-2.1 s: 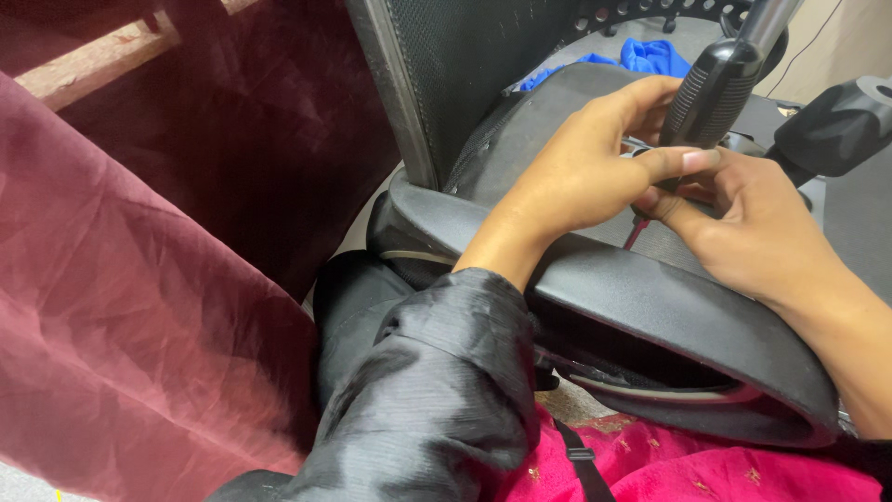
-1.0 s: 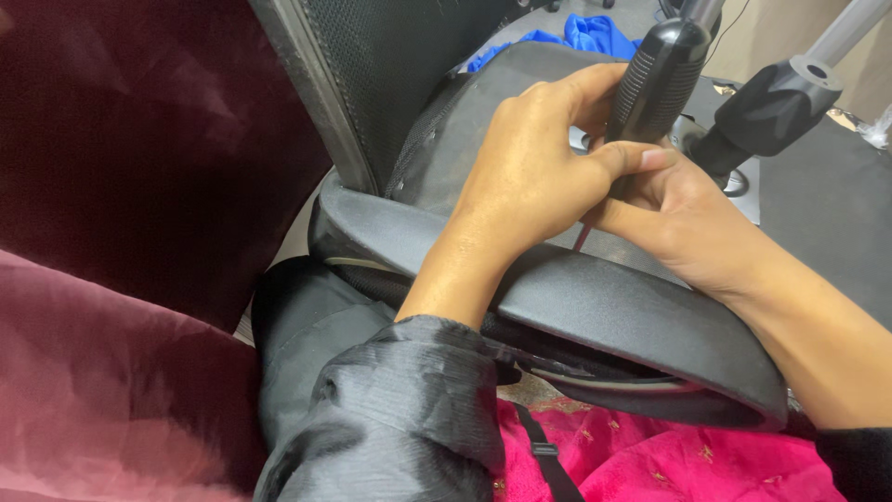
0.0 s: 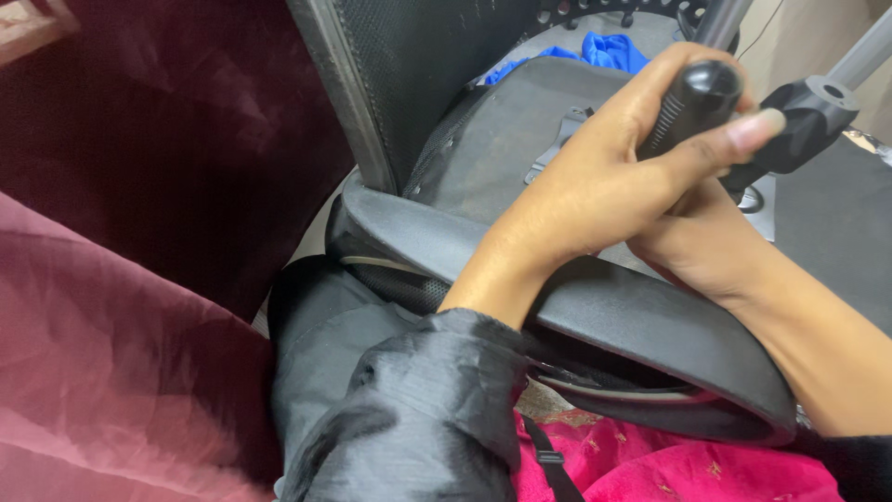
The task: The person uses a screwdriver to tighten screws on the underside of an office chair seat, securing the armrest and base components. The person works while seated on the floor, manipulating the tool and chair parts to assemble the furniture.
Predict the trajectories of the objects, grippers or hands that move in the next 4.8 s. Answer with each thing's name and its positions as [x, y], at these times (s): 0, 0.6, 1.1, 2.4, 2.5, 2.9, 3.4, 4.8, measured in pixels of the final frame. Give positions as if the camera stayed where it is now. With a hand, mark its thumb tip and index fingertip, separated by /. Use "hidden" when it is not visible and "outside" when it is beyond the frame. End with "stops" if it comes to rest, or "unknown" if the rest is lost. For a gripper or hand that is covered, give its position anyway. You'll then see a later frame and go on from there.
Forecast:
screwdriver with black ribbed handle: [675, 134] [698, 128] [683, 119] [690, 118] [685, 117] [688, 121] [686, 118] [687, 109]
left hand: [768, 134]/[745, 109] [769, 130]/[729, 67] [742, 138]/[703, 70] [728, 114]/[693, 59] [733, 114]/[691, 65] [738, 123]/[698, 70] [756, 109]/[711, 80] [769, 98]/[655, 90]
right hand: [608, 213]/[599, 183] [621, 200]/[637, 132] [605, 190]/[615, 133] [655, 144]/[638, 120] [642, 147]/[633, 128] [647, 116]/[641, 112] [629, 143]/[632, 135] [614, 127]/[624, 146]

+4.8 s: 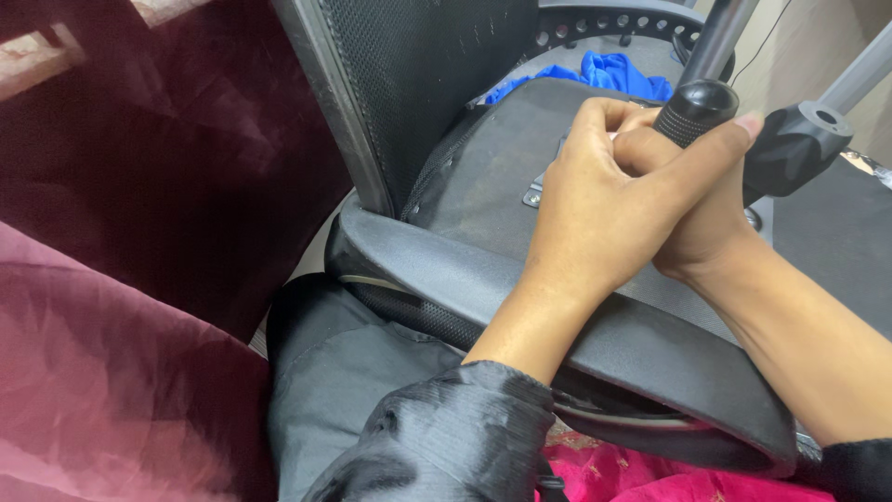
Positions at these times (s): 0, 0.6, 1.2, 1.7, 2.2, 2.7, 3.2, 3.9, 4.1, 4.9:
screwdriver with black ribbed handle: [676, 139] [665, 133] [659, 142] [656, 139] [664, 138] [648, 137] [678, 148] [680, 139] [648, 134] [658, 149]
left hand: [753, 134]/[646, 120] [740, 125]/[654, 78] [736, 138]/[665, 97] [735, 130]/[681, 96] [729, 139]/[679, 101] [719, 131]/[661, 92] [746, 156]/[692, 107] [741, 142]/[682, 104] [723, 130]/[659, 107] [732, 146]/[681, 116]
right hand: [607, 154]/[616, 172] [608, 146]/[615, 159] [607, 140]/[622, 135] [602, 153]/[616, 146] [603, 170]/[611, 162] [602, 155]/[610, 140] [613, 145]/[636, 134] [615, 169]/[621, 155] [601, 150]/[609, 136] [600, 161]/[617, 146]

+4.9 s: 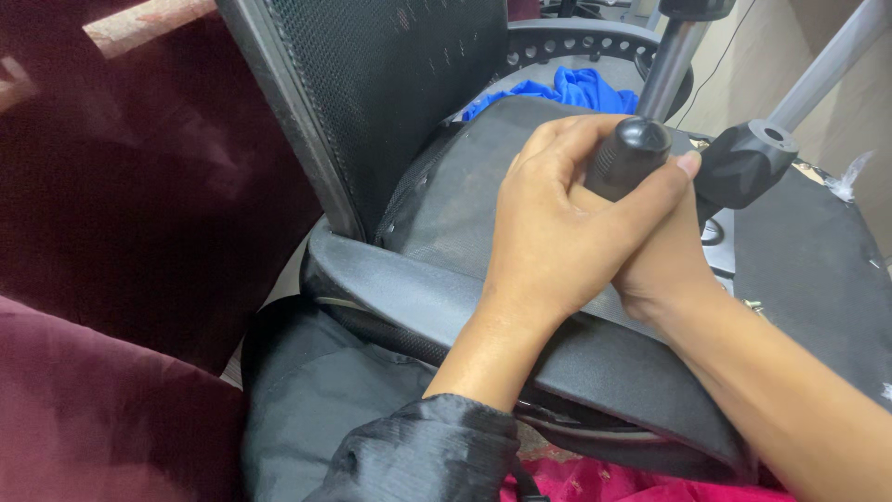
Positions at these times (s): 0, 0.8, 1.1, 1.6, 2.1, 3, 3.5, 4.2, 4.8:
screwdriver with black ribbed handle: [616, 173] [583, 163] [588, 162] [590, 160] [586, 166] [559, 165] [581, 161] [581, 161] [572, 156]
left hand: [682, 171]/[636, 141] [653, 150]/[579, 117] [653, 154]/[607, 124] [627, 160]/[591, 125] [649, 163]/[579, 120] [620, 173]/[553, 133] [632, 162]/[567, 121] [606, 177]/[569, 113] [597, 169]/[564, 121]
right hand: [563, 183]/[579, 168] [561, 220]/[571, 180] [578, 215]/[587, 202] [565, 213]/[574, 201] [568, 217]/[586, 171] [558, 233]/[571, 194] [560, 236]/[549, 193] [559, 223]/[556, 180] [573, 214]/[579, 174]

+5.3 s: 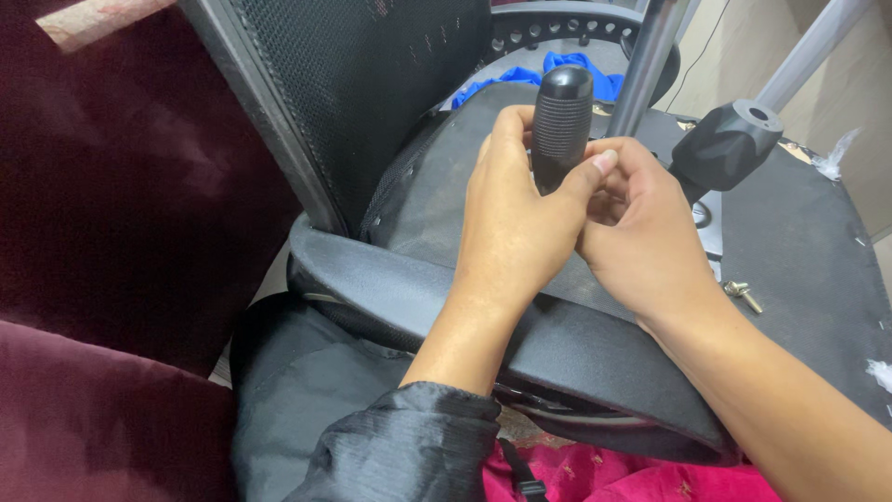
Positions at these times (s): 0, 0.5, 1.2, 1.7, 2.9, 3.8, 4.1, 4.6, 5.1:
screwdriver with black ribbed handle: [557, 148] [566, 150] [572, 143] [551, 145] [571, 146] [585, 150] [576, 151] [583, 142] [559, 147]
left hand: [605, 161]/[556, 128] [600, 168]/[554, 129] [595, 161]/[565, 124] [595, 134]/[547, 132] [602, 152]/[569, 134] [614, 164]/[587, 118] [622, 165]/[559, 131] [602, 155]/[567, 121] [608, 166]/[556, 135]
right hand: [553, 202]/[568, 161] [547, 218]/[548, 174] [562, 199]/[556, 177] [548, 210]/[548, 172] [554, 204]/[546, 166] [558, 206]/[559, 167] [547, 222]/[548, 185] [564, 197]/[565, 159] [558, 198]/[571, 164]

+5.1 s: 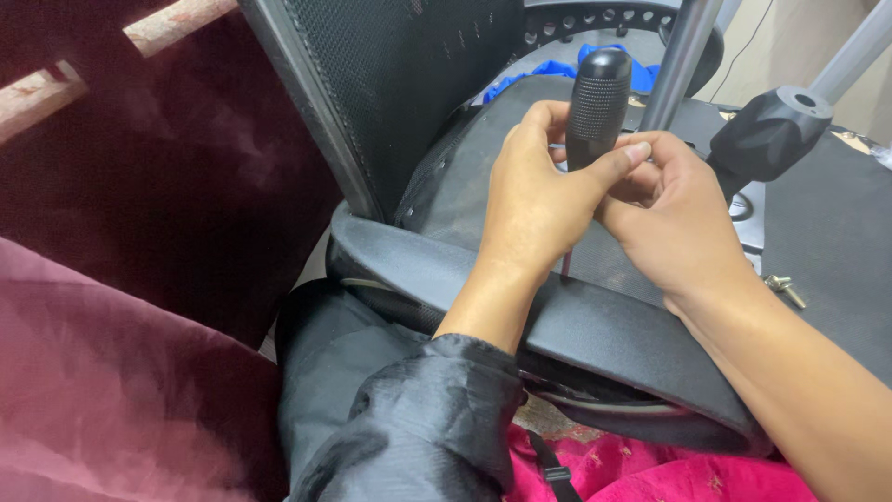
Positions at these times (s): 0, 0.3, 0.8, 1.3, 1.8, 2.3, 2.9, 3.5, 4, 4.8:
screwdriver with black ribbed handle: [590, 137] [605, 132] [619, 144] [540, 135] [499, 121] [523, 124] [518, 126] [519, 129] [510, 145] [504, 140]
left hand: [639, 154]/[586, 124] [624, 152]/[586, 119] [640, 177]/[627, 143] [567, 138]/[548, 120] [530, 119]/[493, 91] [562, 141]/[511, 97] [556, 136]/[505, 85] [554, 142]/[508, 94] [537, 180]/[517, 144] [516, 187]/[504, 135]
right hand: [588, 186]/[602, 153] [601, 183]/[603, 156] [599, 202]/[601, 169] [514, 202]/[527, 172] [513, 189]/[498, 155] [519, 207]/[511, 176] [517, 215]/[500, 179] [516, 218]/[501, 183] [504, 225]/[492, 202] [500, 199]/[508, 184]

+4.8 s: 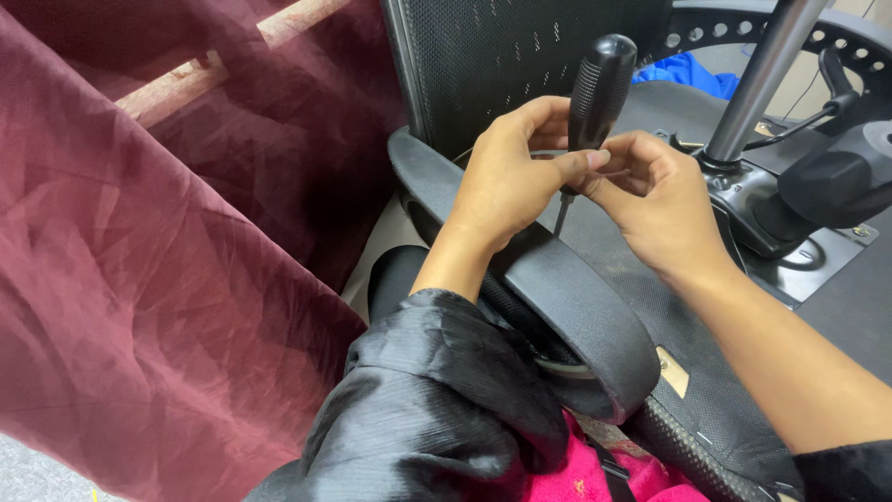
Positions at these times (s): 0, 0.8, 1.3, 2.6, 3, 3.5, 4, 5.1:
screwdriver with black ribbed handle: [590, 117] [589, 121] [587, 119] [595, 90] [564, 98] [559, 95] [560, 88] [554, 101]
left hand: [601, 160]/[590, 112] [604, 165]/[576, 122] [606, 162]/[591, 120] [567, 155]/[576, 118] [531, 128]/[551, 100] [537, 131]/[547, 99] [568, 115]/[539, 70] [568, 132]/[547, 87]
right hand: [580, 174]/[588, 162] [563, 187]/[566, 170] [567, 180]/[586, 161] [577, 145]/[564, 128] [552, 147]/[538, 121] [553, 147]/[539, 111] [569, 161]/[542, 120] [540, 152]/[539, 110]

